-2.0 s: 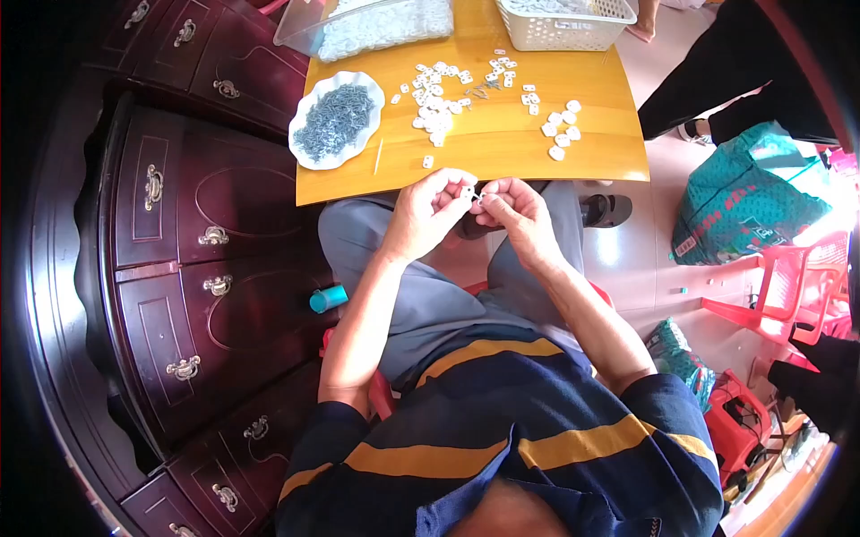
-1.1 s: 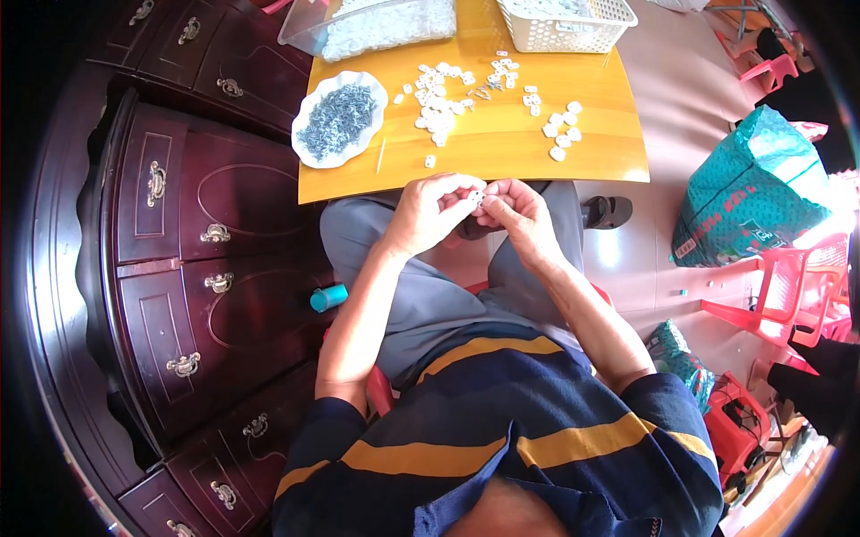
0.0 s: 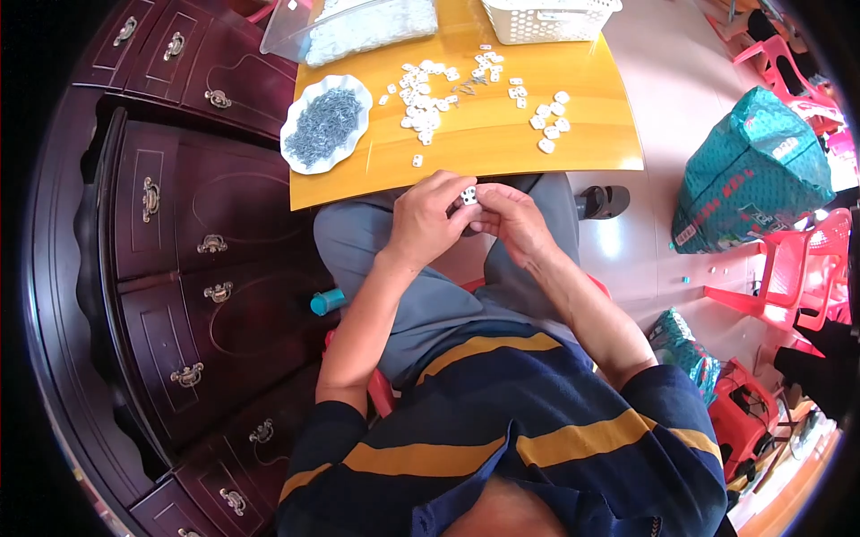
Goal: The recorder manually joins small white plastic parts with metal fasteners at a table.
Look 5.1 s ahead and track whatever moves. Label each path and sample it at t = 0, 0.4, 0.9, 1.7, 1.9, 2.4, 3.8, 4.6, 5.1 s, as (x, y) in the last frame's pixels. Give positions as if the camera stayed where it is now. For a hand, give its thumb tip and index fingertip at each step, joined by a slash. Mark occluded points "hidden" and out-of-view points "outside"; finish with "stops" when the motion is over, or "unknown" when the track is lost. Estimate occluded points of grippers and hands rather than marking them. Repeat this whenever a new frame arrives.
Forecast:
wooden toothpick: (370, 158) (370, 158) (370, 158) (370, 158) (370, 158) (370, 158) (369, 150) (390, 176) (444, 199)
left hand: (475, 209)/(472, 183) (474, 207)/(473, 187) (471, 203)/(473, 186) (466, 210)/(473, 186) (471, 210)/(475, 185) (471, 211)/(469, 179) (367, 154)/(362, 153) (386, 183)/(378, 182) (433, 204)/(433, 198)

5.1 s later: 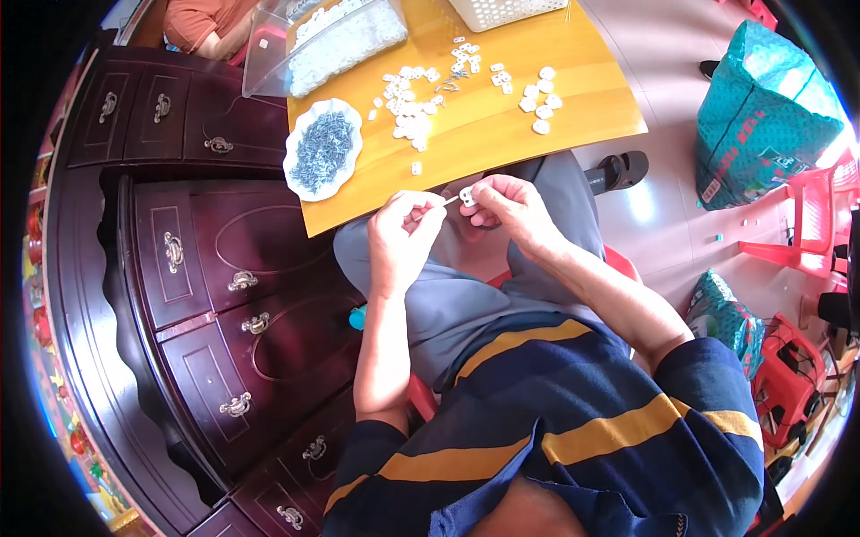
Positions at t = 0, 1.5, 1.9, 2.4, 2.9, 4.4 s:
wooden toothpick: (447, 203) hidden (425, 185) (397, 176) (372, 170) (372, 170)
left hand: (438, 209)/(437, 203) (453, 204)/(459, 183) (420, 188)/(419, 173) (392, 170)/(382, 161) (448, 204)/(438, 185) (471, 200)/(470, 207)

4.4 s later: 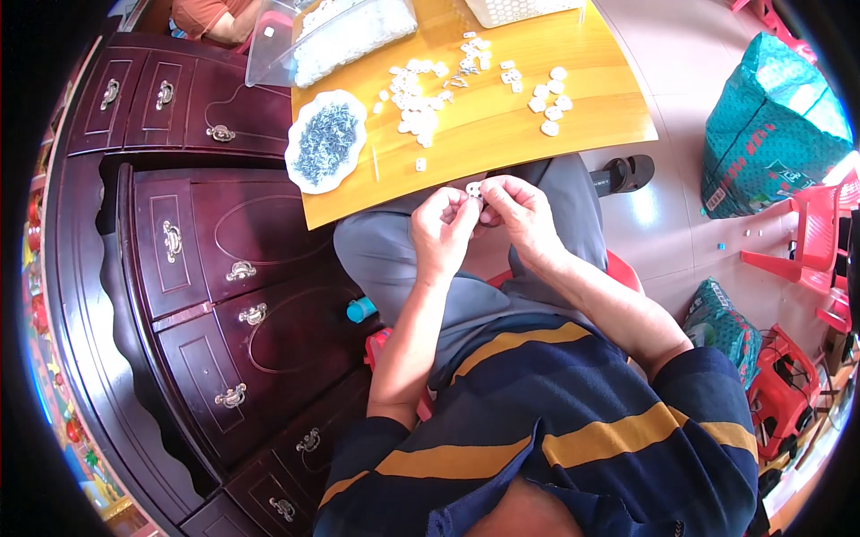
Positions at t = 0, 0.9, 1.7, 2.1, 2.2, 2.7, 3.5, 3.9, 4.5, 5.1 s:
left hand: (475, 200)/(473, 206) (478, 198)/(478, 206) (481, 196)/(478, 205) (478, 198)/(475, 199) (477, 200)/(474, 202) (476, 200)/(476, 209) (477, 199)/(477, 208) (478, 197)/(478, 207) (477, 196)/(477, 208) (476, 213)/(470, 184)

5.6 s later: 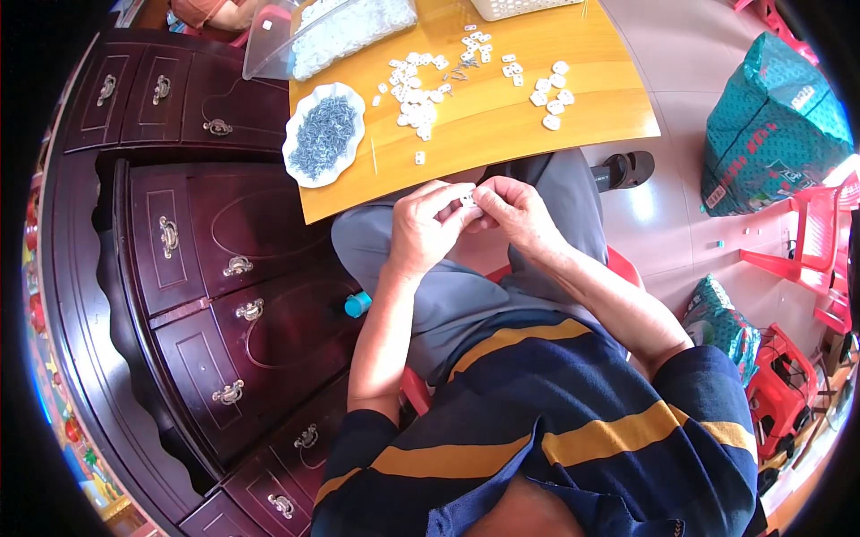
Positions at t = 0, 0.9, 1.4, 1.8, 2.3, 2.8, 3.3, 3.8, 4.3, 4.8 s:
white plastic housing with holes: (468, 199) (472, 189) (477, 184) (482, 180) hidden hidden hidden hidden hidden (477, 180)
left hand: (475, 209)/(472, 186) (474, 200)/(470, 185) (481, 198)/(477, 206) (475, 205)/(472, 213) (466, 208)/(460, 213) (470, 220)/(462, 221) (462, 203)/(462, 208) (461, 205)/(461, 212) (458, 200)/(457, 207) (468, 200)/(466, 206)
right hand: (477, 190)/(474, 206) (484, 183)/(475, 192) (486, 180)/(481, 189) (492, 173)/(485, 180) (474, 197)/(472, 203) (475, 209)/(476, 214) (477, 193)/(476, 199) (475, 197)/(476, 205) (483, 184)/(479, 192) (494, 176)/(485, 169)

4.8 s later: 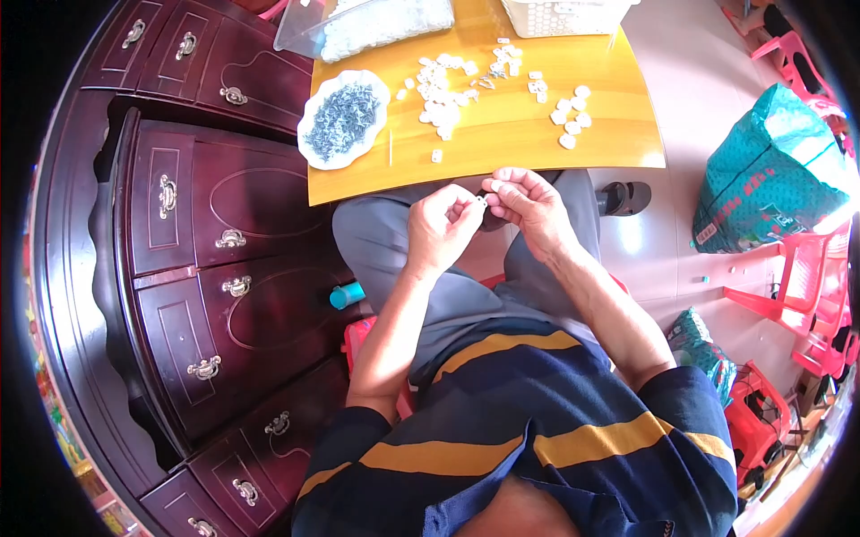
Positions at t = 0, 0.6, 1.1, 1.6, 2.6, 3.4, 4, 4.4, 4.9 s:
white plastic housing with holes: (488, 185) (487, 190) (485, 192) (484, 191) (485, 194) (480, 201) stops
left hand: (478, 204)/(474, 209) (479, 204)/(476, 207) (478, 201)/(476, 206) (478, 199)/(479, 206) (483, 204)/(479, 203) (479, 212)/(483, 191) (483, 210)/(482, 194) stops
right hand: (505, 184)/(497, 176) (499, 186)/(491, 185) (497, 193)/(487, 189) (497, 192)/(491, 189) (497, 193)/(492, 191) (494, 194)/(492, 197) (493, 198)/(492, 199) stops

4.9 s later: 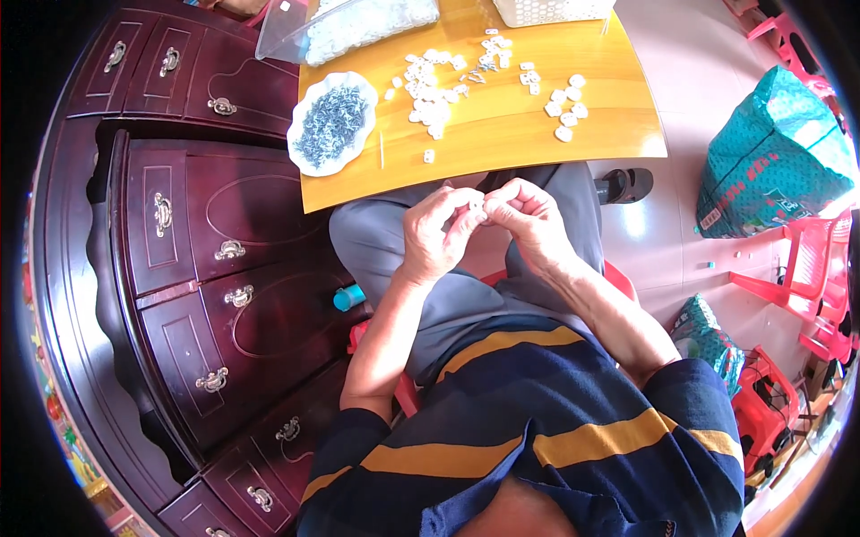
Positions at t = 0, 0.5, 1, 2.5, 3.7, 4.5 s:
white plastic housing with holes: (477, 207) (482, 197) (572, 136) hidden hidden hidden
left hand: (480, 207)/(479, 199) (485, 200)/(483, 189) (482, 141)/(462, 105) (482, 125)/(482, 115) (492, 168)/(479, 158) (482, 198)/(480, 201)
right hand: (492, 202)/(491, 202) (498, 196)/(497, 195) (579, 133)/(578, 130) (492, 130)/(487, 118) (468, 117)/(467, 102) (447, 125)/(459, 119)

